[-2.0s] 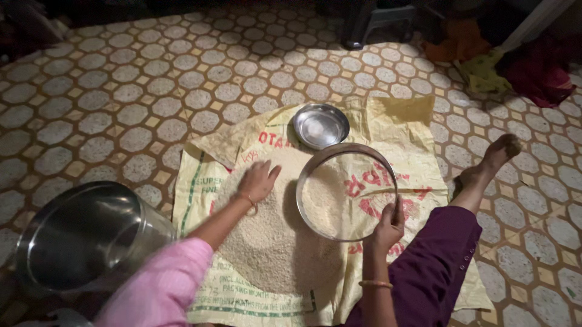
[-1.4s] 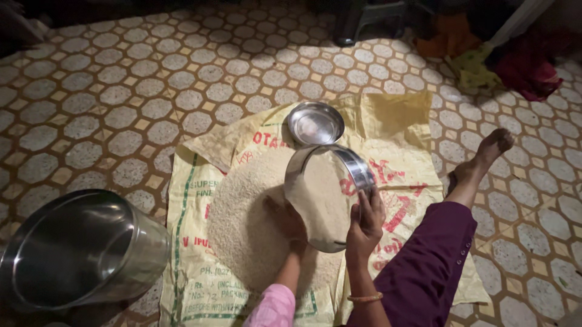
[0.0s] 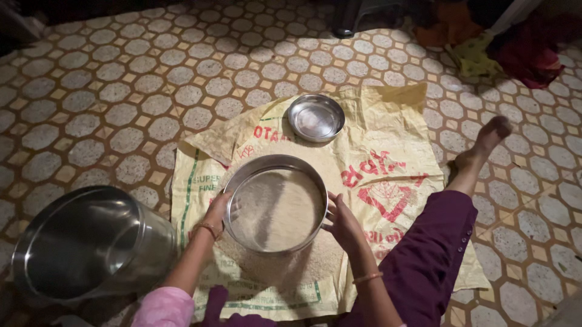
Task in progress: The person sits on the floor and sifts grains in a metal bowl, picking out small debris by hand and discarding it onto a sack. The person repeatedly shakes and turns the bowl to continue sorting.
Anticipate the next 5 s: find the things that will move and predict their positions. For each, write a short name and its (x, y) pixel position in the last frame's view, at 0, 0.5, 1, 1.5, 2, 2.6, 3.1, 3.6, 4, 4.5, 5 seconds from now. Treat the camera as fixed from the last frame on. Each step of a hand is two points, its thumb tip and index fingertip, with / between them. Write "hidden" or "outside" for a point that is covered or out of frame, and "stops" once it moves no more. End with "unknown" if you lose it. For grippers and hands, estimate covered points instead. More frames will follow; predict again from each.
round metal sieve: (275, 204) (277, 197) (287, 201) (305, 208) (302, 211) (302, 211) (302, 211) (300, 211) (302, 210) stops
left hand: (237, 189)/(242, 192) (232, 183)/(236, 181) (238, 186)/(242, 178) (265, 204)/(259, 188) (259, 205)/(256, 192) (252, 195)/(251, 188) (253, 196)/(252, 190) (254, 199)/(253, 189) (257, 203)/(254, 193) (265, 220)/(260, 204) (264, 216)/(260, 209)
right hand: (342, 199)/(326, 197) (350, 199)/(328, 193) (352, 201)/(333, 192) (357, 201)/(350, 189) (353, 204)/(345, 193) (360, 198)/(346, 190) (313, 189)/(312, 184) (261, 220)/(255, 213) (308, 206)/(300, 199) (289, 226)/(283, 223) (295, 184)/(290, 185)

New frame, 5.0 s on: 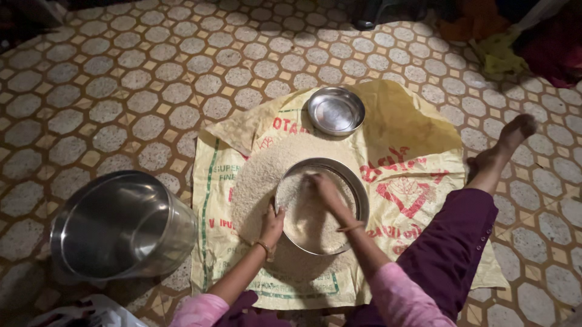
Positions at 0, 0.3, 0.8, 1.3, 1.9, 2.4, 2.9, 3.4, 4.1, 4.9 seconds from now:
round metal sieve: (322, 206) (323, 207) (301, 203) (300, 204) (310, 215) (311, 216) (310, 217) (309, 216) (311, 208) (310, 216)
left hand: (282, 208)/(277, 201) (282, 203)/(277, 200) (262, 186)/(260, 186) (260, 192)/(260, 190) (268, 208)/(266, 201) (268, 208)/(264, 201) (268, 211)/(263, 205) (267, 212)/(259, 207) (271, 208)/(267, 200) (267, 212)/(265, 206)
right hand: (313, 178)/(309, 178) (365, 195)/(368, 185) (346, 203)/(346, 195) (361, 201)/(349, 196) (357, 206)/(355, 198) (320, 232)/(314, 230) (335, 215)/(325, 206) (347, 213)/(347, 195) (354, 205)/(350, 185) (283, 216)/(282, 188)

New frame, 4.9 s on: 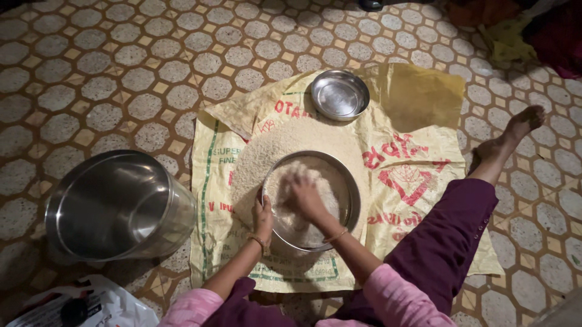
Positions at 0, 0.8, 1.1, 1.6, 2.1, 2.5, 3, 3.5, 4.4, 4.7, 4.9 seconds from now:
right hand: (284, 200)/(284, 172) (308, 208)/(298, 195) (314, 219)/(307, 212) (275, 222)/(274, 222) (324, 183)/(323, 169) (272, 210)/(268, 197) (317, 186)/(309, 175) (315, 206)/(307, 194) (314, 216)/(328, 195) (303, 194)/(333, 176) (293, 178)/(313, 160)

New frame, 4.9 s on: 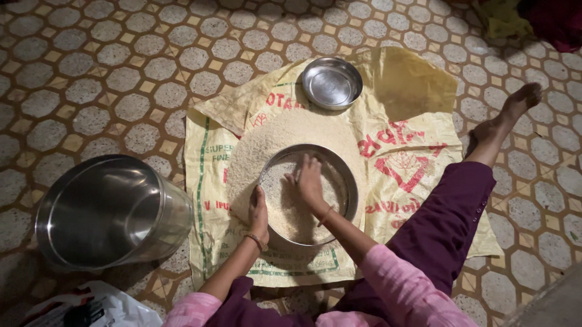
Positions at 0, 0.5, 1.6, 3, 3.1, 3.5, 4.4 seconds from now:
right hand: (288, 174)/(308, 155) (282, 208)/(277, 207) (290, 175)/(285, 174) (399, 178)/(399, 172) (377, 177)/(375, 171) (299, 208)/(294, 204) (305, 193)/(300, 196)

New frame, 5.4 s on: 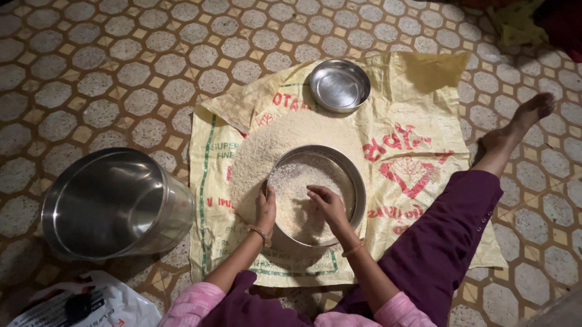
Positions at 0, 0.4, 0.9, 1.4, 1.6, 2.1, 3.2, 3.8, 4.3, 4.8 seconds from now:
round metal sieve: (316, 195) (316, 195) (317, 197) (330, 186) (307, 173) (310, 180) (319, 189) stops
left hand: (270, 185)/(269, 178) (270, 186)/(271, 182) (272, 189)/(272, 184) (283, 182)/(281, 178) (259, 157)/(264, 162) (261, 165)/(265, 166) (282, 179)/(273, 166) (307, 214)/(299, 203) (329, 200)/(335, 188) (309, 174)/(307, 167)
right hand: (311, 195)/(308, 189) (290, 225)/(285, 221) (312, 173)/(308, 165) (378, 178)/(364, 178) (366, 177)/(353, 176) (378, 185)/(352, 181) (370, 187)/(364, 182) (368, 179)/(355, 174) (363, 186)/(362, 176) (367, 185)/(365, 175)

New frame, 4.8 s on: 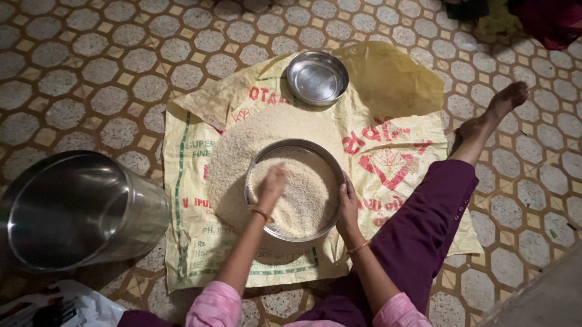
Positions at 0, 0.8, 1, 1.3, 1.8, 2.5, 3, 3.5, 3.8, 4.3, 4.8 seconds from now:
left hand: (286, 174)/(285, 167) (277, 163)/(271, 153) (293, 182)/(294, 188) (299, 191)/(296, 203) (309, 221)/(301, 231) (292, 201)/(294, 203) (293, 209)/(289, 211) (293, 183)/(288, 189) (353, 173)/(345, 162) (337, 184)/(333, 175) (270, 161)/(261, 151)

